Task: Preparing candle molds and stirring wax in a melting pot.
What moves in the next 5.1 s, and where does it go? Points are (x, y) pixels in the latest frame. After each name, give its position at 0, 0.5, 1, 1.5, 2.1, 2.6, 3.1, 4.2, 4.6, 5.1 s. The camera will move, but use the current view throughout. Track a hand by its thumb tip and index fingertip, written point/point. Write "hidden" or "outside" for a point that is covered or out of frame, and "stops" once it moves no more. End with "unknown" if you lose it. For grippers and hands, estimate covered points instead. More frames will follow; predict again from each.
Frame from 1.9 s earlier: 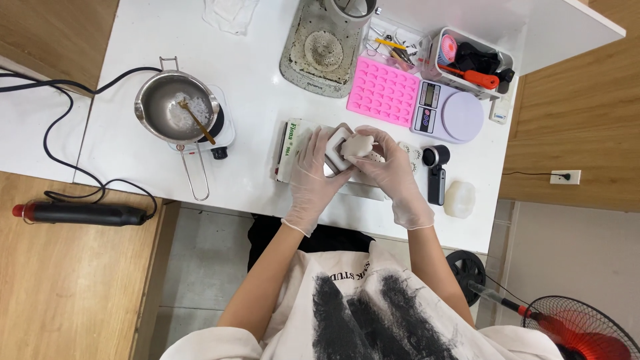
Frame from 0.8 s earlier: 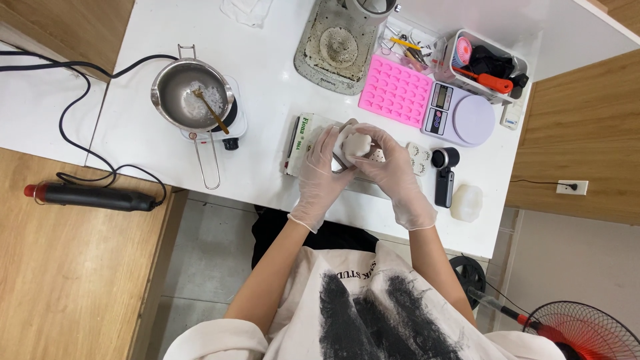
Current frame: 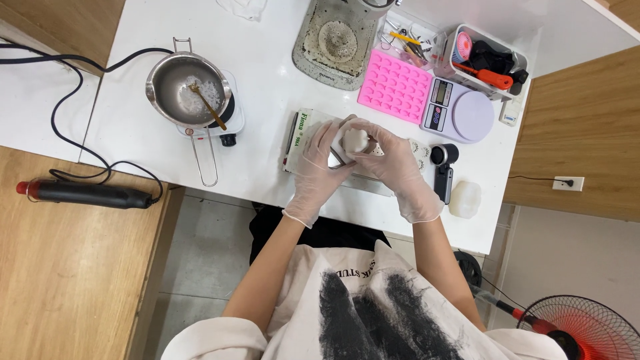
taupe square mold: (343, 142) (343, 143) (341, 144) (343, 144) (343, 144) (366, 142) (369, 143) stops
left hand: (354, 168)/(335, 121) (354, 167)/(337, 122) (352, 167)/(338, 121) (355, 166)/(340, 122) (359, 170)/(340, 119) (379, 147)/(350, 124) (379, 150)/(354, 130) stops
right hand: (352, 158)/(352, 126) (352, 160)/(352, 126) (346, 158)/(350, 125) (351, 158)/(352, 126) (351, 155)/(354, 123) (362, 159)/(360, 123) (366, 159)/(368, 126) (401, 165)/(416, 126) (398, 169)/(410, 136) (391, 173)/(404, 134)

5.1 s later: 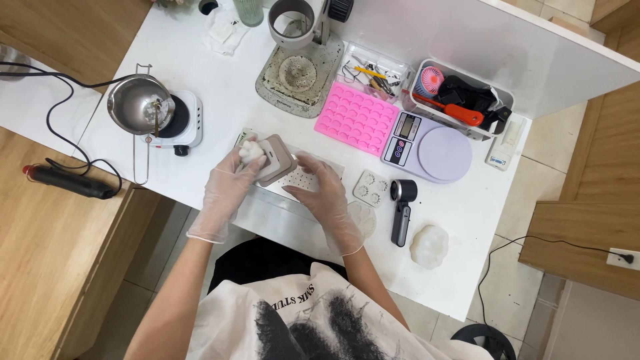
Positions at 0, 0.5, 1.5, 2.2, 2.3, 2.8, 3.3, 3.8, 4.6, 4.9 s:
white wax animal figurine: (251, 153) (257, 164) (263, 156) (262, 153) (261, 152) (274, 153) stops
taupe square mold: (272, 160) (267, 159) (259, 159) (264, 160) (264, 159) (268, 155) (262, 158) (272, 159) stops
left hand: (264, 160)/(256, 142) (270, 174)/(260, 148) (269, 184)/(256, 135) (272, 182)/(262, 136) (272, 182)/(262, 135) (270, 180)/(261, 135) (271, 184)/(259, 134) (250, 198)/(227, 154) (125, 165)/(98, 157) (152, 155)/(171, 158)
right hand: (286, 190)/(299, 154) (266, 184)/(257, 145) (263, 170)/(275, 147) (262, 166)/(275, 144) (259, 165)/(273, 141) (265, 165)/(289, 141) (262, 158)/(289, 145) (313, 147)/(320, 136) (230, 162)/(233, 142) (173, 129)/(201, 125)

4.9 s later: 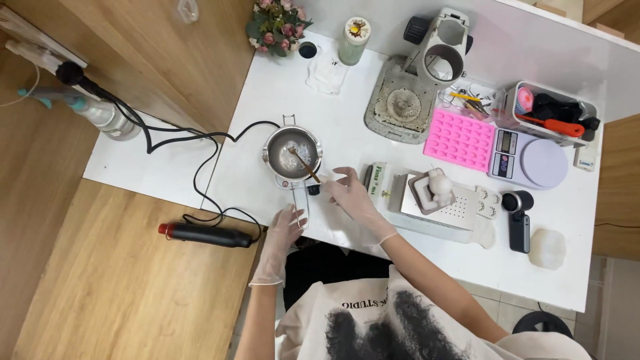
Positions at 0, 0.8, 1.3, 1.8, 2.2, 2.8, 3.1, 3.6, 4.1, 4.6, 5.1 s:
gold stirring spoon: (304, 164) (298, 149) (295, 154) (300, 154) (301, 171) (303, 162) (309, 151) (304, 153) (303, 146) (306, 161) (313, 151)
left hand: (288, 208)/(292, 206) (316, 200)/(321, 201) (313, 204)/(319, 204) (316, 204)/(321, 206) (316, 203)/(320, 205) (311, 205)/(290, 195) (308, 208)/(280, 190) (310, 205)/(290, 187) stops
right hand: (326, 181)/(336, 172) (308, 147)/(305, 145) (308, 156)/(306, 156) (313, 154)/(312, 155) (315, 169)/(314, 167) (315, 153)/(316, 159) (325, 148)/(323, 151) (317, 146)/(318, 153) (315, 137)/(314, 145) (313, 148)/(316, 153) (323, 145)/(324, 149)

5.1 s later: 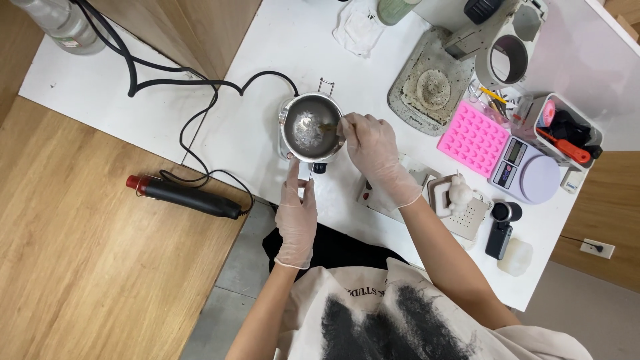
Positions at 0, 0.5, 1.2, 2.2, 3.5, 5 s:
gold stirring spoon: (335, 126) (332, 128) (335, 128) (339, 139) (339, 133) (341, 144)
steel melting pot with wire handle: (313, 127) (312, 128) (315, 128) (326, 128) (328, 132) (327, 133)
right hand: (347, 120)/(346, 124) (343, 120)/(341, 127) (342, 119)/(343, 125) (356, 126)/(354, 132) (355, 126)/(352, 133) (353, 137)/(352, 142)

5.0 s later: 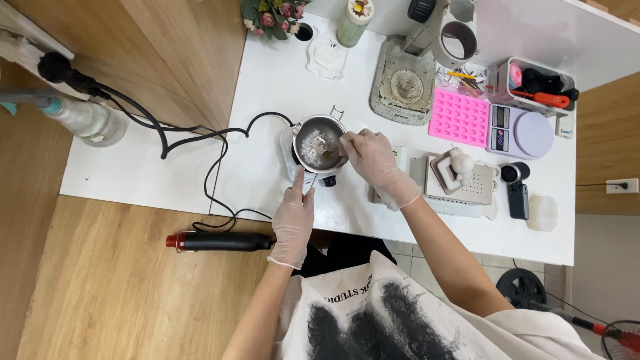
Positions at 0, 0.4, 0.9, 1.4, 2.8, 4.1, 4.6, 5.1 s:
gold stirring spoon: (336, 149) (341, 144) (329, 152) (334, 152) (331, 135) (341, 145) (344, 139) (351, 152)
right hand: (345, 140)/(345, 145) (344, 145)/(345, 149) (337, 146)/(338, 152) (342, 140)/(344, 146) (342, 135)/(341, 135) (356, 140)/(353, 146) (357, 136)/(353, 142) (369, 170)/(363, 157)

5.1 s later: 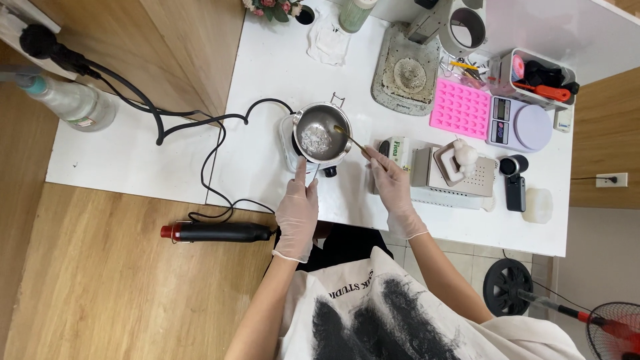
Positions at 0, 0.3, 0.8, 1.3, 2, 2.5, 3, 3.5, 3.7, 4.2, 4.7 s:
gold stirring spoon: (355, 143) (339, 151) (343, 142) (339, 145) (349, 147) (339, 155) (337, 141) (331, 133) (343, 118) (345, 123) (342, 138)
right hand: (373, 162)/(367, 149) (360, 172)/(357, 155) (363, 166)/(356, 148) (353, 164)/(348, 150) (365, 170)/(361, 157) (355, 162)/(352, 150) (347, 131)/(342, 127) (350, 119)/(348, 119) (353, 116)/(352, 121) (354, 116)/(352, 116) (353, 125)/(351, 123)

